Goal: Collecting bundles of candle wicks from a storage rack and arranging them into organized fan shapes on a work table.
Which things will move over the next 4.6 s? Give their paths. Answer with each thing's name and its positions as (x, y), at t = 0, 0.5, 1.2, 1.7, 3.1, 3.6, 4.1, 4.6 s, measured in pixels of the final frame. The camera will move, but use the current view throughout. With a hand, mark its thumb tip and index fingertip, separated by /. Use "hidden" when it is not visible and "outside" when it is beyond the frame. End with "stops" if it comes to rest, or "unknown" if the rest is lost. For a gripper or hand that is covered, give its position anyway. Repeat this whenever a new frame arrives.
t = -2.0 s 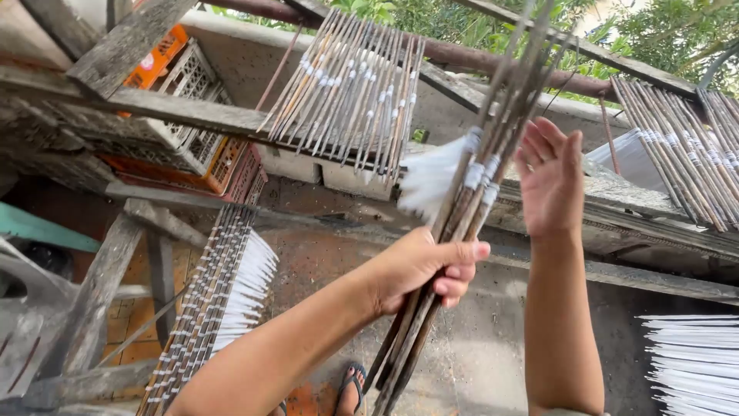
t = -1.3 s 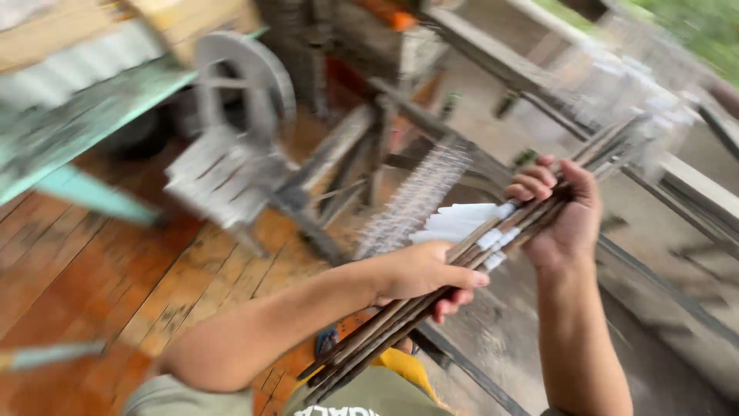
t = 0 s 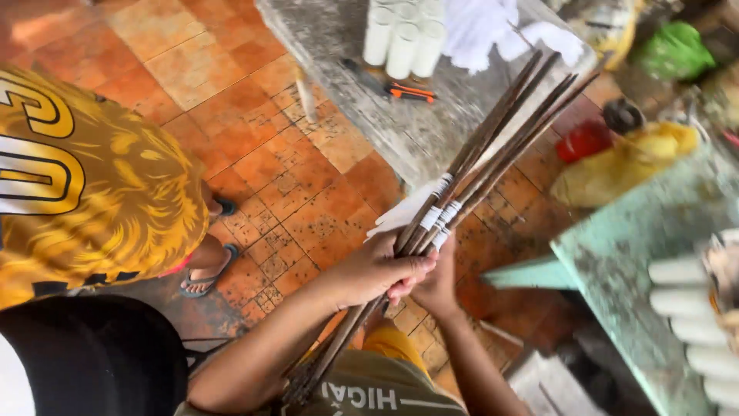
bundle of sticks with white candles: (433, 220) (333, 22) outside outside outside outside outside outside
left hand: (435, 264)/(426, 263) (365, 11)/(355, 24) outside outside outside outside outside outside
right hand: (413, 254)/(466, 203) (352, 122)/(354, 110) outside outside outside outside outside outside

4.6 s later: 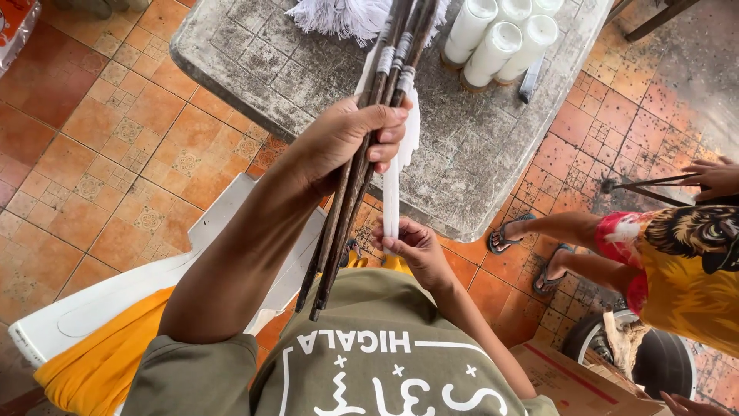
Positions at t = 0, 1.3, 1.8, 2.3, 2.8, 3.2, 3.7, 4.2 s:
bundle of sticks with white candles: (391, 92) (410, 138) (386, 75) (365, 103) (368, 98) (373, 99) (372, 113) (367, 114)
left hand: (410, 108)/(405, 115) (385, 126)/(389, 122) (345, 77)/(350, 67) (335, 122)/(329, 113) (345, 68)/(330, 48) (357, 83)/(344, 49) (320, 122)/(320, 115) (331, 52)/(324, 49)
right hand: (383, 243)/(380, 221) (468, 138)/(470, 121) (412, 121)/(416, 105) (372, 129)/(388, 134) (377, 83)/(418, 74) (380, 95)/(420, 96) (391, 169)/(399, 155) (373, 66)/(397, 56)

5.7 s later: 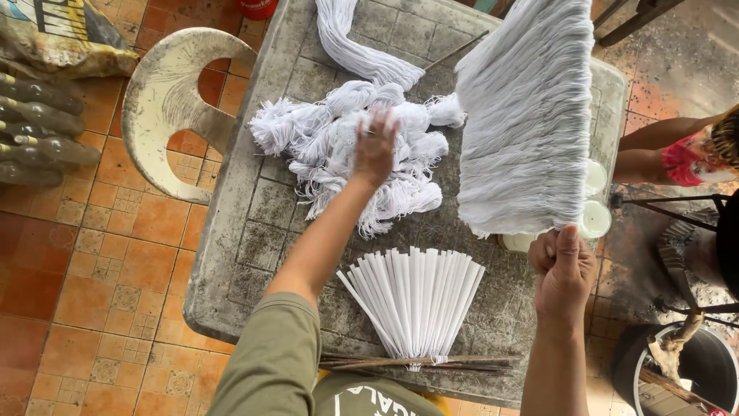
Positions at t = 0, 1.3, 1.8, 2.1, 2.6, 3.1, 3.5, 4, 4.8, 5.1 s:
bundle of sticks with white candles: (416, 326) (416, 326) (416, 326) (416, 326) (416, 326) (416, 326) (413, 321) (414, 313) (427, 337) (416, 323)
stick draped with white wicks: (529, 127) (538, 168) (522, 159) (518, 150) (410, 130) (420, 110) (417, 154) stops
pile of white wick strings: (352, 150) (362, 142) (356, 146) (353, 139) (316, 132) (323, 100) (319, 140) stops
left hand: (383, 144)/(398, 119) (419, 164)/(439, 132) (383, 203)/(403, 187) (412, 147)/(441, 118) (357, 188)/(330, 159) (343, 152)/(350, 120) (381, 360)/(373, 342) (381, 371)/(383, 358) (405, 391)/(393, 371) (272, 352)/(274, 357)
right hand: (578, 229)/(553, 257) (581, 269)/(567, 301) (562, 262)/(549, 295) (549, 250)/(535, 284) (361, 194)/(370, 202) (387, 187)/(392, 188) (445, 368)/(464, 337) (450, 376)/(458, 365) (509, 389)/(523, 376) (552, 378)/(560, 380)

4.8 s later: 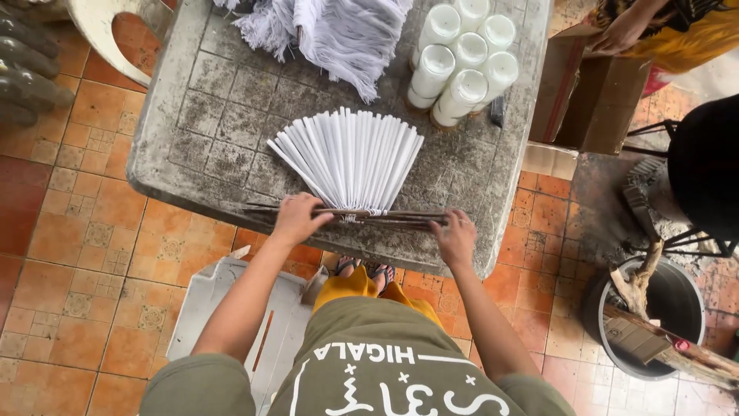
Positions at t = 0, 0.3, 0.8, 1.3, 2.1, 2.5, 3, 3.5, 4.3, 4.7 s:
worn gray plastic table: (346, 87) (342, 87) (342, 92) (346, 96) (318, 103) (318, 103) (318, 103) (318, 103) hidden hidden
left hand: (330, 219)/(321, 205) (210, 201)/(219, 220) (198, 206)/(224, 223) (369, 210)/(360, 194) (472, 222)/(459, 241) (581, 181)/(571, 185) (678, 74)/(672, 78) outside outside outside
right hand: (431, 222)/(446, 214) (486, 241)/(497, 251) (491, 244)/(503, 252) (487, 253)/(499, 258) (653, 322)/(647, 325) (651, 232)/(644, 233) (652, 176)/(654, 180) (640, 41)/(630, 47) outside outside

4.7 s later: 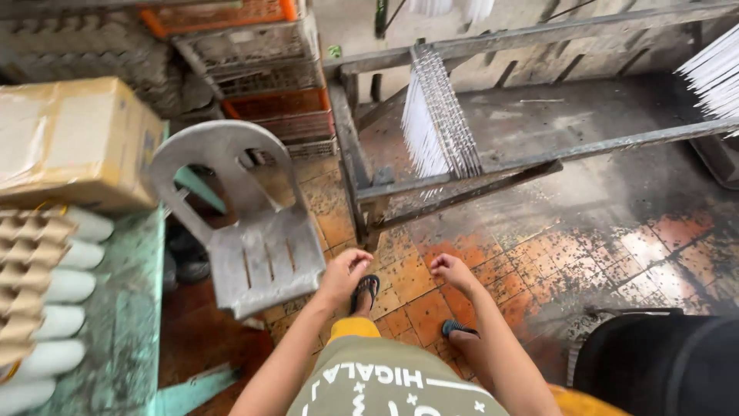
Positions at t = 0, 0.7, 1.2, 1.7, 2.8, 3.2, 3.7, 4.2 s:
left hand: (366, 264)/(371, 260) (452, 94)/(453, 92) outside outside outside outside outside outside
right hand: (437, 272)/(431, 268) (537, 98)/(530, 92) outside outside outside outside outside outside

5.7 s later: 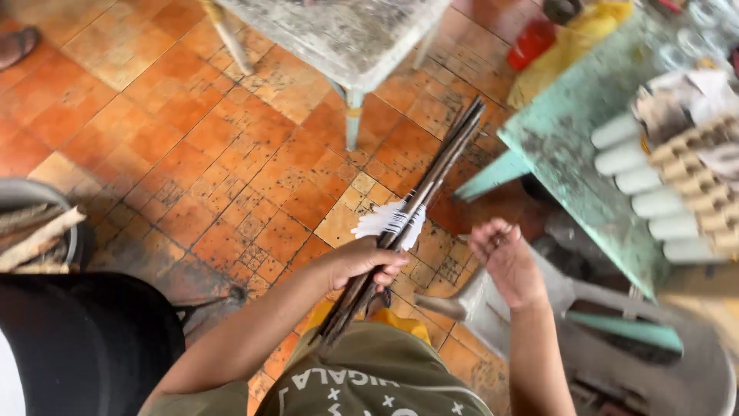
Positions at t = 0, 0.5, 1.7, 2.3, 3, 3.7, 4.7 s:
bundle of sticks with white candles: (396, 222) (259, 98) outside outside outside outside outside
left hand: (407, 264)/(395, 264) (270, 149)/(261, 149) outside outside outside outside outside
right hand: (517, 229)/(493, 224) (319, 23)/(305, 43) outside outside outside outside outside

